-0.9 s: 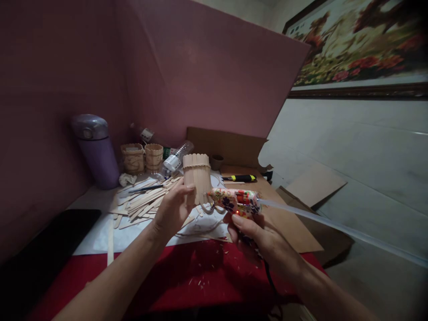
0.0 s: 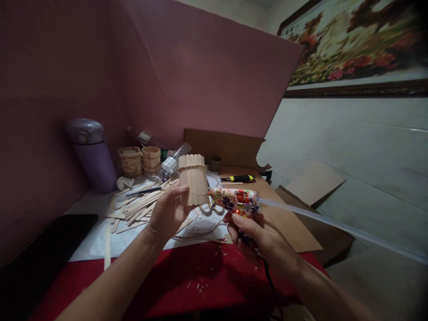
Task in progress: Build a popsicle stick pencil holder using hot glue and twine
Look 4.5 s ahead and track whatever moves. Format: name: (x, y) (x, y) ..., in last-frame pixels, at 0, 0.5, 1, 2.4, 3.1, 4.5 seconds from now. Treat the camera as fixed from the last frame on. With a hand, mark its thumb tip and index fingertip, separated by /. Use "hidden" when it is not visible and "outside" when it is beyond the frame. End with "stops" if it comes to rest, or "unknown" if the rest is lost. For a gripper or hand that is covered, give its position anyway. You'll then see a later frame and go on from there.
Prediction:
popsicle stick pencil holder: (193, 179) (193, 179) (192, 178) (164, 170) (163, 170) (196, 183)
floral hot glue gun: (239, 201) (239, 200) (239, 198) (254, 203) stops
braided twine piece: (196, 235) (196, 235) (196, 235) (196, 235) (190, 225) (225, 211)
left hand: (190, 186)/(197, 176) (185, 184)/(196, 173) (183, 183)/(197, 173) (160, 172)/(167, 164) (158, 172)/(167, 164) (193, 188)/(200, 179)
right hand: (231, 212)/(234, 241) (232, 211)/(234, 241) (232, 208)/(234, 237) (203, 228)/(197, 232) (187, 219)/(195, 222) (206, 189)/(214, 201)

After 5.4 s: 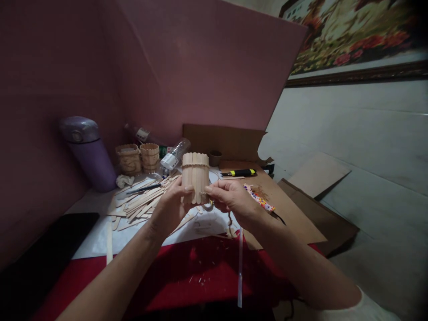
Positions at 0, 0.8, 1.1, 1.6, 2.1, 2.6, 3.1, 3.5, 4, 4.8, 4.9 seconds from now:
braided twine piece: (226, 209) (211, 193) (208, 193) (206, 193) (207, 195) (209, 195) (211, 195) (210, 195) (210, 190) (211, 193) (212, 193)
left hand: (194, 187)/(199, 176) (204, 192)/(199, 174) (205, 192)/(198, 175) (198, 191)/(199, 178) (196, 190)/(199, 179) (193, 189)/(203, 178) (193, 191)/(201, 172) (202, 193)/(204, 177) (194, 189)/(200, 170) (204, 196)/(203, 175) (205, 199)/(205, 176)
right hand: (203, 187)/(215, 199) (205, 190)/(212, 199) (204, 190)/(210, 199) (206, 190)/(210, 198) (207, 192)/(213, 198) (206, 192)/(213, 198) (211, 191)/(218, 194) (211, 193)/(216, 196) (211, 188)/(213, 190) (214, 191)/(215, 194) (216, 191)/(217, 195)

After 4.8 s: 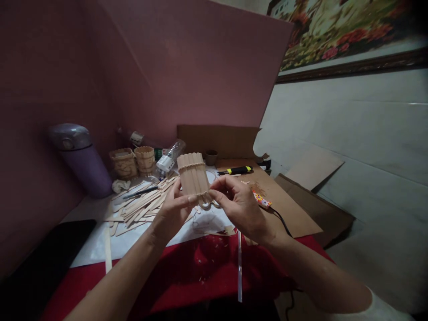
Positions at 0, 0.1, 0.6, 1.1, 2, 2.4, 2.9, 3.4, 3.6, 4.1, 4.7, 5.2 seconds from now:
floral hot glue gun: (257, 197) (257, 197) (257, 197) (257, 197) (248, 193) (247, 191) (262, 191) (236, 199) stops
braided twine piece: (207, 193) (208, 193) (211, 193) (207, 199) (207, 212) (206, 209) (213, 211) stops
right hand: (210, 191)/(211, 193) (212, 190)/(212, 194) (212, 191)/(213, 193) (211, 200)/(210, 205) (257, 196)/(254, 197) (256, 197)/(248, 190) (255, 206)/(270, 225) (227, 218)/(244, 231) (225, 217)/(235, 229) (222, 217)/(236, 227) (224, 218)/(241, 229) (224, 216)/(242, 231)

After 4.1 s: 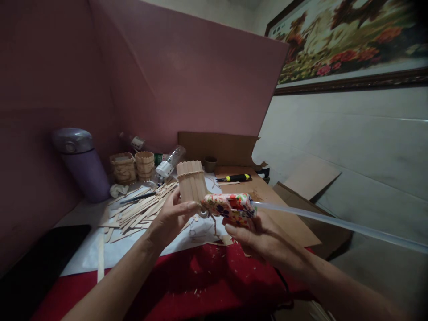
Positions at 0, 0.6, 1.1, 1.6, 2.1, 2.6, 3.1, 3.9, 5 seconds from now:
floral hot glue gun: (232, 208) (234, 207) (234, 208) (235, 208) (237, 207) (239, 205) stops
left hand: (200, 202)/(199, 183) (199, 202)/(199, 183) (200, 202)/(199, 183) (200, 203)/(200, 183) (200, 202)/(200, 183) (197, 202)/(200, 184) (194, 201)/(197, 179) (193, 201)/(198, 178) (188, 203)/(197, 178)
right hand: (221, 226)/(234, 236) (222, 227)/(239, 239) (223, 225)/(240, 240) (222, 225)/(229, 236) (225, 225)/(242, 242) (227, 222)/(240, 240) (230, 220)/(248, 239) (227, 224)/(243, 243) (229, 221)/(243, 241)

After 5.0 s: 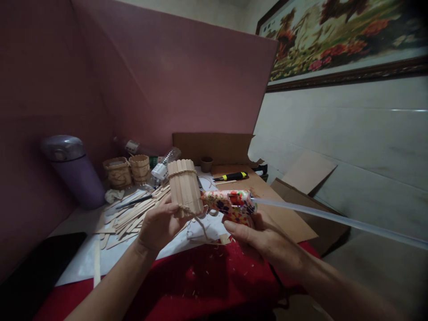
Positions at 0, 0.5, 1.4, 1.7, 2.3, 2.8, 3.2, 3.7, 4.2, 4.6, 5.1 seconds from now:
popsicle stick pencil holder: (185, 186) (184, 186) (181, 184) (180, 183) (186, 185) (188, 187) (190, 190) stops
floral hot glue gun: (231, 204) (232, 204) (247, 189) (243, 193) (246, 200) stops
braided twine piece: (198, 219) (196, 220) (195, 216) (195, 213) (203, 216) (203, 211) stops
left hand: (181, 206)/(190, 180) (177, 204)/(189, 180) (174, 198)/(193, 184) (174, 196)/(191, 183) (187, 201)/(194, 182) (192, 205)/(195, 189) (192, 208)/(197, 189) (191, 210)/(198, 191) (192, 210)/(199, 192) (197, 212)/(202, 194) (191, 207)/(198, 193)
right hand: (222, 221)/(237, 240) (222, 221)/(237, 240) (237, 201)/(248, 218) (247, 201)/(247, 199) (205, 217)/(212, 218) (207, 212)/(209, 216) (206, 208)/(211, 216) (207, 206)/(212, 214) (208, 205)/(213, 214) (207, 206)/(213, 215) (205, 206)/(209, 214)

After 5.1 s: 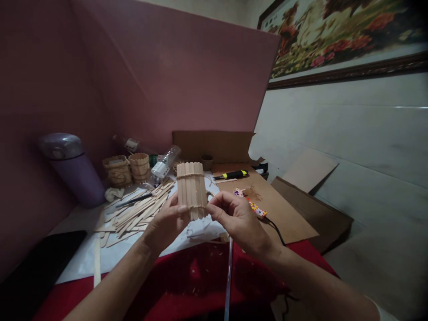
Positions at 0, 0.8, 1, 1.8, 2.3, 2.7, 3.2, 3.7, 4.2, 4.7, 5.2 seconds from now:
braided twine piece: (203, 208) (205, 209) (205, 209) (206, 205) (203, 205) (203, 210) (205, 210) (204, 209) (199, 218) (205, 225) (206, 223)
left hand: (190, 205)/(198, 191) (188, 210)/(198, 192) (188, 211)/(199, 191) (186, 204)/(198, 190) (184, 205)/(195, 190) (190, 213)/(199, 192) (193, 212)/(201, 192) (198, 213)/(203, 194) (191, 207)/(199, 187) (187, 213)/(200, 192) (187, 209)/(195, 185)
right hand: (204, 205)/(209, 212) (206, 205)/(213, 213) (206, 204)/(213, 212) (207, 200)/(213, 209) (205, 205)/(209, 209) (209, 211)/(209, 217) (211, 211)/(211, 218) (208, 208)/(208, 214) (204, 233)/(200, 237) (246, 204)/(244, 209) (252, 203)/(247, 196)

